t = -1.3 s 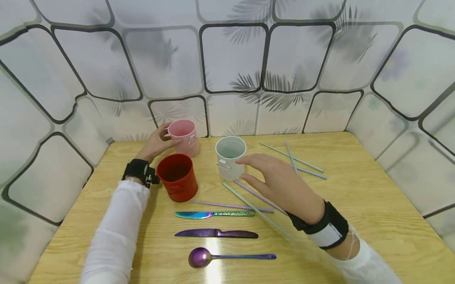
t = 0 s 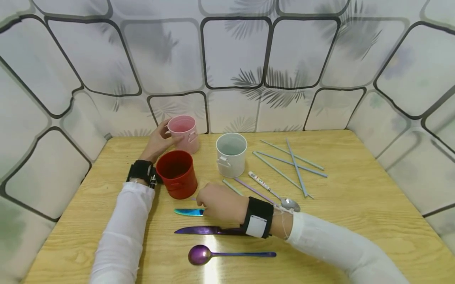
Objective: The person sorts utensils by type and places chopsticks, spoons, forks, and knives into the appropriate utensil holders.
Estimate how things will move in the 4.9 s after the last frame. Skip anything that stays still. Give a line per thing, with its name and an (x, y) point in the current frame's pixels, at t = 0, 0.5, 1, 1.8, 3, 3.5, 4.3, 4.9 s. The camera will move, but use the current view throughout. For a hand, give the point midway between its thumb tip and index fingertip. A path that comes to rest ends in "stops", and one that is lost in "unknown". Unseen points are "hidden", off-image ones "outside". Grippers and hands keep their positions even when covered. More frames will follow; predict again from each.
iridescent rainbow knife: (196, 212) (199, 212) (199, 212) (198, 210) (198, 211) (196, 203) (205, 147) (194, 110)
right hand: (203, 210) (209, 208) (210, 209) (208, 210) (206, 209) (206, 205) (208, 154) (193, 113)

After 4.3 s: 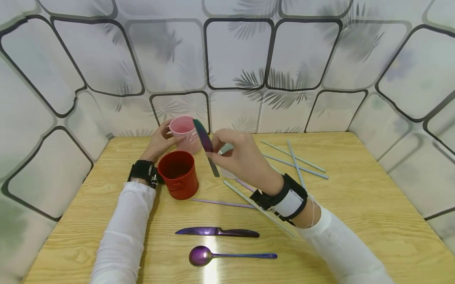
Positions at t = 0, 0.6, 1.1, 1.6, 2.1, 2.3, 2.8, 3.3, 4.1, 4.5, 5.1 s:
iridescent rainbow knife: (208, 148) (196, 111) (192, 101) (191, 108) (188, 116) (188, 118) (185, 125) (185, 128) stops
right hand: (210, 155) (195, 114) (192, 103) (192, 109) (189, 121) (187, 124) (185, 128) (187, 128) (188, 157) (190, 195) (197, 223)

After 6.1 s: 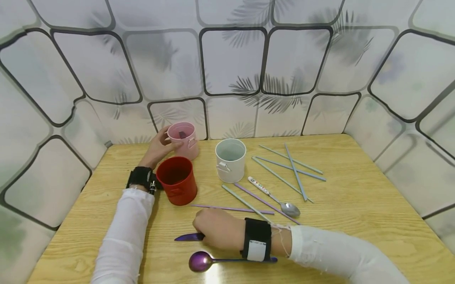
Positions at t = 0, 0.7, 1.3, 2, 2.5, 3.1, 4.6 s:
dark purple knife: (197, 237) (197, 238) (196, 237) (196, 235) (193, 232) (193, 168) (188, 119)
right hand: (205, 238) (205, 236) (205, 237) (205, 232) (203, 232) (195, 176) (189, 117)

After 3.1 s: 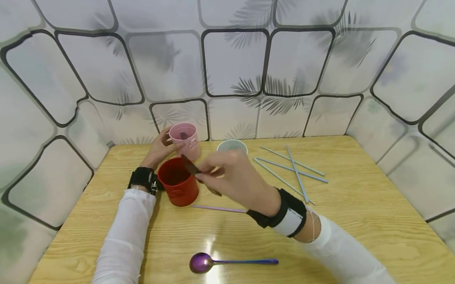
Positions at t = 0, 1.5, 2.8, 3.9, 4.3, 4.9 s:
dark purple knife: (195, 170) (189, 120) (181, 136) stops
left hand: (180, 135) (180, 135) (180, 135) (180, 136) (169, 137) (157, 159)
right hand: (197, 177) (191, 118) (186, 128) (260, 149) (271, 144) (276, 140)

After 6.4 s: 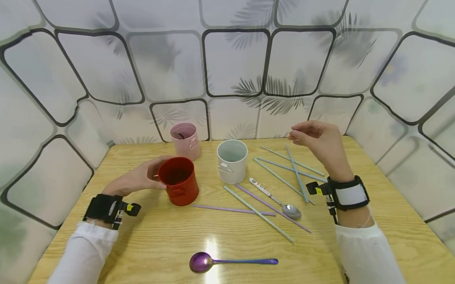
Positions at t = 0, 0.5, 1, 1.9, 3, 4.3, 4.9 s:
light blue straw: (296, 172) (296, 172) (296, 172) (298, 174) (297, 161) (248, 145) (216, 148)
right hand: (291, 131) (289, 133) (290, 149) (289, 156) (282, 134) (238, 132) (217, 139)

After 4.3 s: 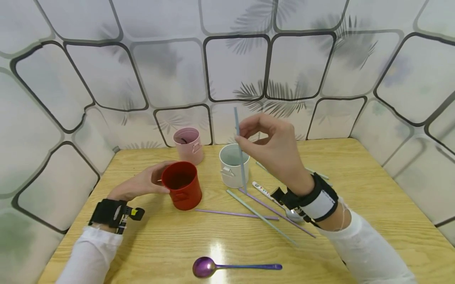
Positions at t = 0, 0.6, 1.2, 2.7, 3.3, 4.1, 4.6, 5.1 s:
light blue straw: (240, 150) (212, 152) (192, 159) (178, 184) (172, 191) (178, 188) stops
right hand: (238, 135) (217, 143) (193, 156) (181, 186) (175, 193) (192, 184) (233, 160) (271, 135)

